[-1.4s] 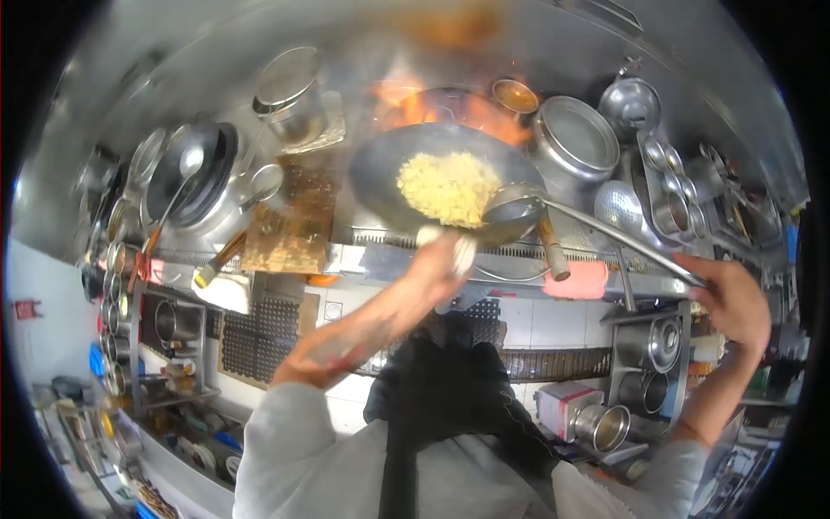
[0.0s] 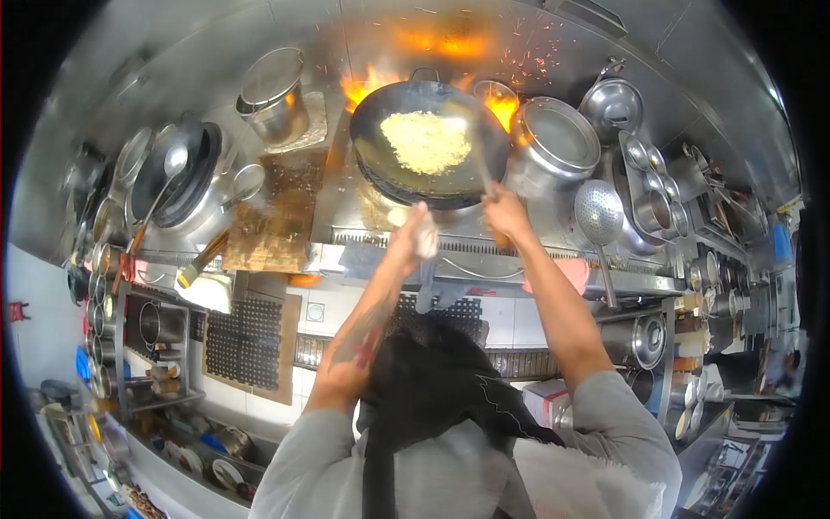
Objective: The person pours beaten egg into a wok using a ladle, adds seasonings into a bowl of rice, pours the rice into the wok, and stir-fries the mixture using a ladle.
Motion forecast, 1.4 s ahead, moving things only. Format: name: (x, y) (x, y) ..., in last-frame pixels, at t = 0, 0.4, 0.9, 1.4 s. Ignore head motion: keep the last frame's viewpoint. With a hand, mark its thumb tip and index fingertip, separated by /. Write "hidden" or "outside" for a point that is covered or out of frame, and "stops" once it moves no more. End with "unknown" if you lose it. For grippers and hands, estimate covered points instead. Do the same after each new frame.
long steel ladle with wooden handle: (481, 166) (466, 171) (487, 126) (553, 181)
white cloth: (419, 230) (363, 281) (430, 227) (418, 208)
left hand: (421, 210)/(427, 213) (368, 283)/(371, 262) (428, 206)/(443, 208) (423, 201)/(427, 202)
right hand: (490, 197)/(491, 186) (502, 196)/(499, 178) (490, 164)/(494, 145) (617, 240)/(607, 210)

